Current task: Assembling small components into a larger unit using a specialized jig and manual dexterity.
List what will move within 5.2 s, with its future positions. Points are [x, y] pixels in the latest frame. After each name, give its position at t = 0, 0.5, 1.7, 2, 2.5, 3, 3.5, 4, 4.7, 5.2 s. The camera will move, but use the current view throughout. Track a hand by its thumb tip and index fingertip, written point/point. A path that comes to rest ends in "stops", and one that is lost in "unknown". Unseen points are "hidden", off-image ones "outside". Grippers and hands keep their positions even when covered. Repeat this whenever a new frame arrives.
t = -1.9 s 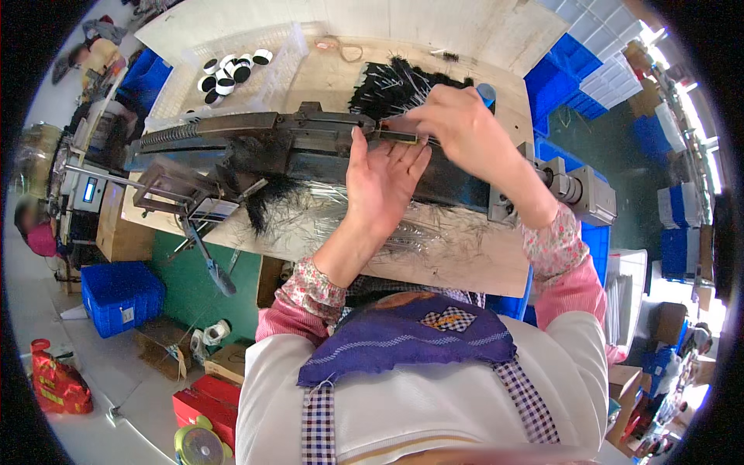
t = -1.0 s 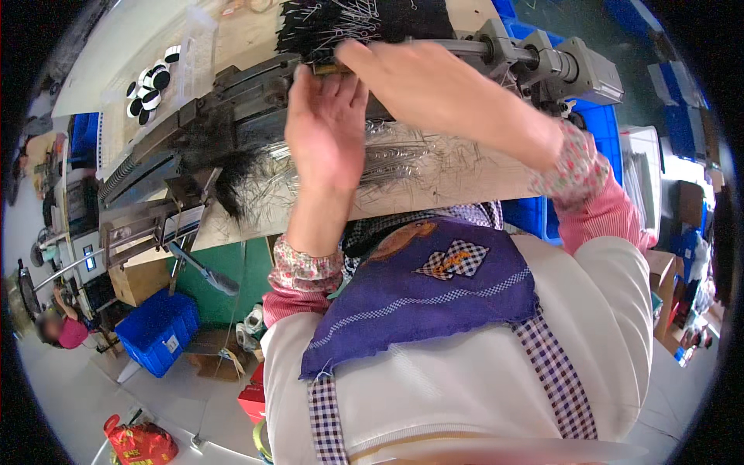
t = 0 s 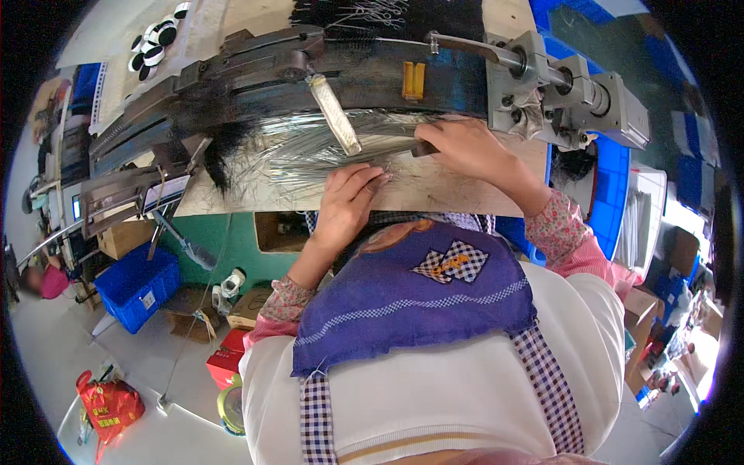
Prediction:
small flat metal plate: [423, 148] [458, 147] [419, 44] [396, 52] [377, 4] [420, 129] [440, 39] [359, 23] [314, 44] [304, 39]
silver clamp lever: [335, 114] [335, 114] [335, 114] [329, 96] [211, 128] [211, 128] [211, 128] [211, 128] [211, 128] [214, 113]
blue-handled cutter lever: [199, 256] [163, 267] [193, 255] stops
wire-stem brush: [355, 42] [355, 42] [366, 36] [356, 34] outside hidden hidden hidden hidden hidden
U-shaped wire brush stem: [389, 155] [407, 141] [353, 104] [331, 91] [343, 145] [399, 125] [424, 50] [335, 37] hidden hidden
left hand: [374, 194]/[382, 177] [173, 260]/[146, 267] [327, 147]/[336, 148] [353, 115]/[363, 121] [331, 166]/[334, 143] [379, 169]/[387, 107] [428, 60]/[419, 52] [320, 44]/[312, 38] [379, 150]/[374, 159] [196, 95]/[248, 87]
right hand: [433, 148]/[426, 133] [448, 145]/[455, 139] [444, 50]/[426, 32] [418, 50]/[403, 36] [399, 6]/outside [410, 141]/[419, 131] [437, 48]/[442, 31] [357, 42]/[357, 31] [324, 45]/[331, 37] [322, 48]/[335, 36]

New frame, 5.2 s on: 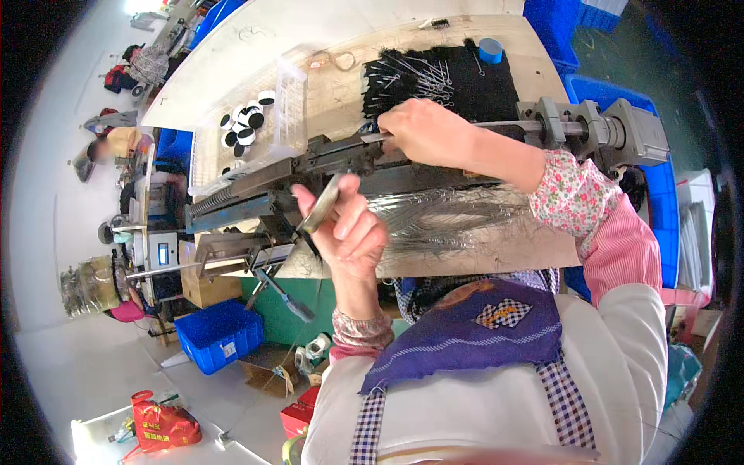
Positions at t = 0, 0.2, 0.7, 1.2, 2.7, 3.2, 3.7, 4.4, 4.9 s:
yellow bristle holder: [470, 173] [470, 173] [467, 167] [470, 164] [404, 136] [400, 137] [404, 138] [438, 144] [463, 153]
small flat metal plate: [374, 137] [368, 137] hidden hidden hidden [400, 128] [405, 104] [502, 200] [557, 189]
silver clamp lever: [322, 205] [388, 195] [396, 197] stops
blue-handled cutter lever: [298, 309] [298, 309] [298, 309] [298, 309] [298, 309] [298, 309] [298, 309] [298, 309] [274, 287]
left hand: [300, 186]/[342, 184] [416, 187]/[400, 177] [291, 232]/[314, 231] [420, 177]/[435, 194] [355, 143]/[414, 115] [358, 154]/[409, 125] [355, 155]/[408, 133] [417, 149]/[430, 142] [292, 284]/[259, 283]
right hand: [389, 144]/[397, 133] [384, 141]/[389, 130] [476, 158]/[460, 150] [486, 153]/[484, 147] [435, 100]/[422, 80] [415, 125]/[408, 119] [421, 117]/[419, 102] [505, 205]/[502, 187] [532, 186]/[535, 177]

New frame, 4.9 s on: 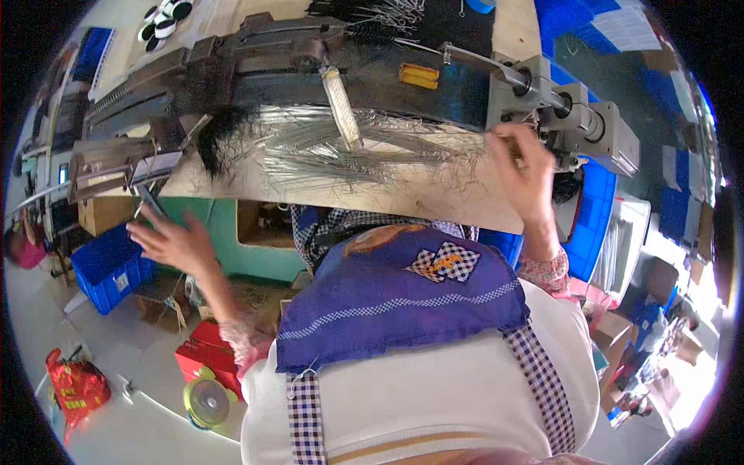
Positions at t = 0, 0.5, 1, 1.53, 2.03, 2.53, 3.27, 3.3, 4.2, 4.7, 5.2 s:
yellow bristle holder: [418, 76] [418, 76] [418, 76] [418, 76] [418, 76] [418, 76] [418, 76] [418, 76] [419, 95] [471, 139] [376, 38]
small flat metal plate: [515, 152] [534, 132] [474, 98] [418, 74] [399, 76] [383, 59] [361, 38] [361, 38] hidden hidden [400, 8]
silver clamp lever: [342, 109] [342, 109] [335, 86] [263, 91] [229, 103] [237, 107] [246, 85] [259, 87] [320, 104] stops
blue-handled cutter lever: [157, 212] [183, 235] stops
U-shaped wire brush stem: [459, 128] [457, 125] [354, 72] [179, 132] [325, 70] [436, 56] hidden hidden [381, 42] stops
left hand: [178, 207]/[140, 207] [270, 179]/[209, 140] [358, 108]/[374, 123] [192, 144]/[197, 140] [185, 151]/[178, 145] [419, 71]/[413, 69] [251, 67]/[280, 67] [252, 53]/[285, 53] [206, 134]/[222, 133] [365, 41]/[380, 62] [359, 39]/[381, 57]
right hand: [488, 140]/[494, 133] [498, 119]/[482, 119] [433, 37]/[429, 27] [439, 76]/[430, 56] [426, 77]/[416, 58] [448, 24]/[451, 12] [361, 45]/[358, 34] [362, 45]/[359, 35] [440, 90]/[439, 81] [495, 135]/[482, 120] [390, 31]/[382, 29]

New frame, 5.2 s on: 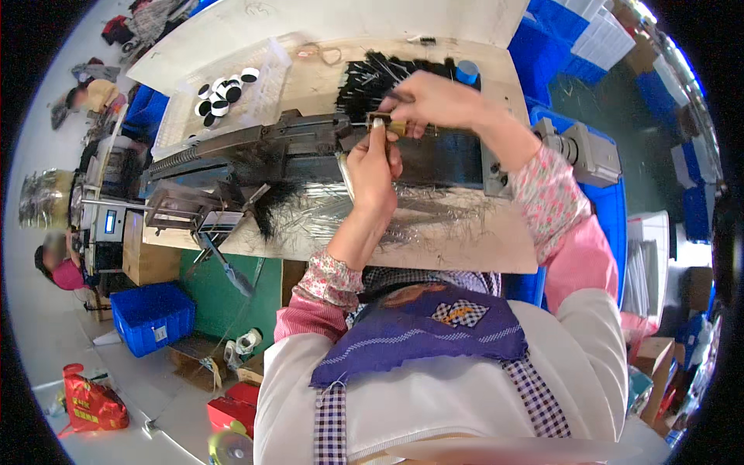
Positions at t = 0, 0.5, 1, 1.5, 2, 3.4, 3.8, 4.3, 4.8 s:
yellow bristle holder: [389, 123] [380, 126] [376, 126] [378, 121] [382, 122] [384, 134] [421, 158] stops
small flat metal plate: [401, 96] [412, 69] [370, 118] [374, 115] [387, 103] hidden hidden [523, 169] hidden
blue-handled cutter lever: [237, 280] [237, 280] [237, 280] [237, 280] [237, 280] [237, 280] [237, 280] [219, 281] [236, 280]
U-shaped wire brush stem: hidden hidden hidden hidden hidden hidden hidden [472, 172] [305, 187]
left hand: [376, 125]/[394, 138] [337, 125]/[396, 117] [332, 132]/[379, 118] [335, 125]/[385, 114] [333, 130]/[385, 119] [358, 136]/[381, 133] [342, 236]/[341, 203] [231, 277]/[200, 279] [320, 202]/[332, 200]
right hand: [396, 116]/[392, 115] [422, 84]/[405, 64] [389, 116]/[383, 113] [396, 113]/[388, 108] [401, 102]/[394, 92] [430, 191]/[424, 172] [456, 212]/[456, 203] [499, 163]/[498, 159] [436, 122]/[431, 110]

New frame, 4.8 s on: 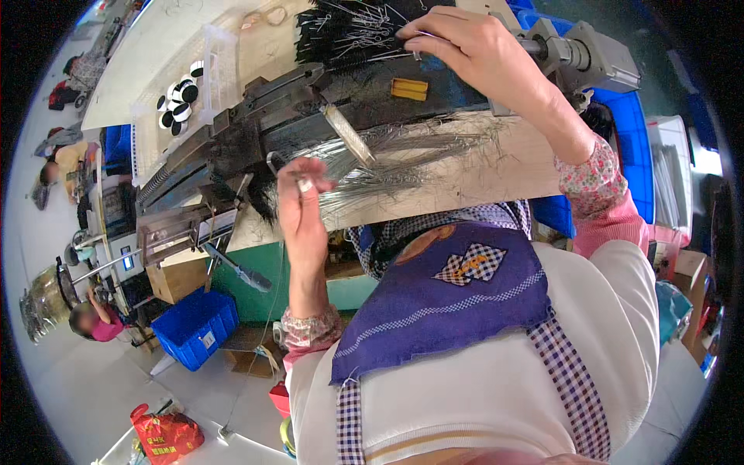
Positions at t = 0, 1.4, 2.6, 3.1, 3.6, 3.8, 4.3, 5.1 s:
yellow bristle holder: [408, 88] [408, 88] [417, 83] [471, 157] [341, 73] [353, 63] [341, 71] [341, 70]
small flat metal plate: hidden [353, 65] hidden [473, 141] [385, 58] [345, 30] [338, 29] [336, 64]
U-shaped wire brush stem: [279, 166] [334, 66] [351, 65] stops
left hand: [303, 175]/[318, 167] [328, 84]/[331, 81] [240, 195]/[254, 187] [401, 61]/[415, 79] [352, 70]/[372, 78] [344, 68]/[372, 78] [287, 82]/[361, 53] [288, 90]/[352, 60]
right hand: [411, 44]/[400, 33] [367, 68]/[366, 60] [415, 74]/[424, 65] [477, 150]/[479, 135] [358, 60]/[341, 57] [349, 52]/[342, 53] [351, 34]/[343, 19] [359, 57]/[350, 55]

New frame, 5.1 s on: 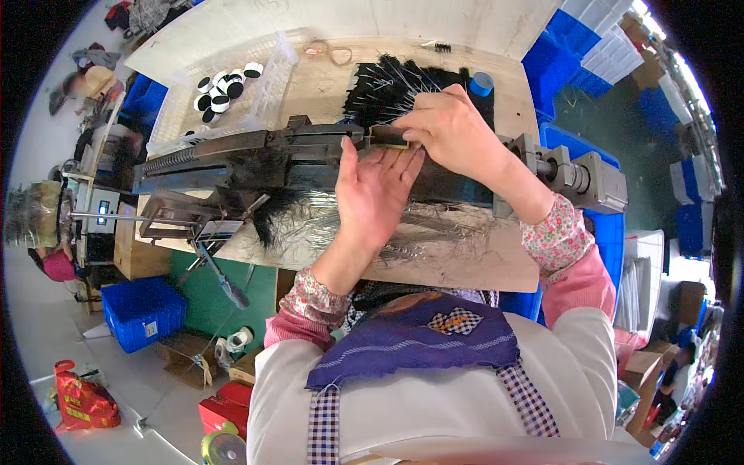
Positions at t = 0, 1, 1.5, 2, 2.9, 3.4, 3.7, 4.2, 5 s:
yellow bristle holder: [389, 138] [388, 137] [389, 147] [425, 171] stops
small flat metal plate: [388, 131] [401, 105] [429, 181] [442, 223] [431, 180] [423, 151] [420, 146] [415, 137] [380, 137]
silver clamp lever: [361, 192] [361, 192] [361, 192] [361, 192] [361, 192] [360, 164] [291, 185] [291, 185] [329, 185]
U-shaped wire brush stem: hidden hidden hidden hidden hidden [326, 150] [365, 141] [403, 135] hidden
left hand: [343, 138]/[403, 134] [333, 145]/[387, 142] [357, 138]/[384, 141] [378, 254]/[398, 221] [361, 228]/[370, 226] [346, 171]/[357, 185] [323, 206]/[330, 182] [390, 145]/[385, 149] [321, 161]/[359, 160]
right hand: [409, 134]/[403, 129] [418, 119]/[420, 104] [424, 172]/[424, 154] [440, 225]/[442, 215] [439, 151]/[423, 138] [446, 151]/[431, 139] [447, 112]/[443, 105] [420, 147]/[419, 135] [387, 145]/[386, 135]

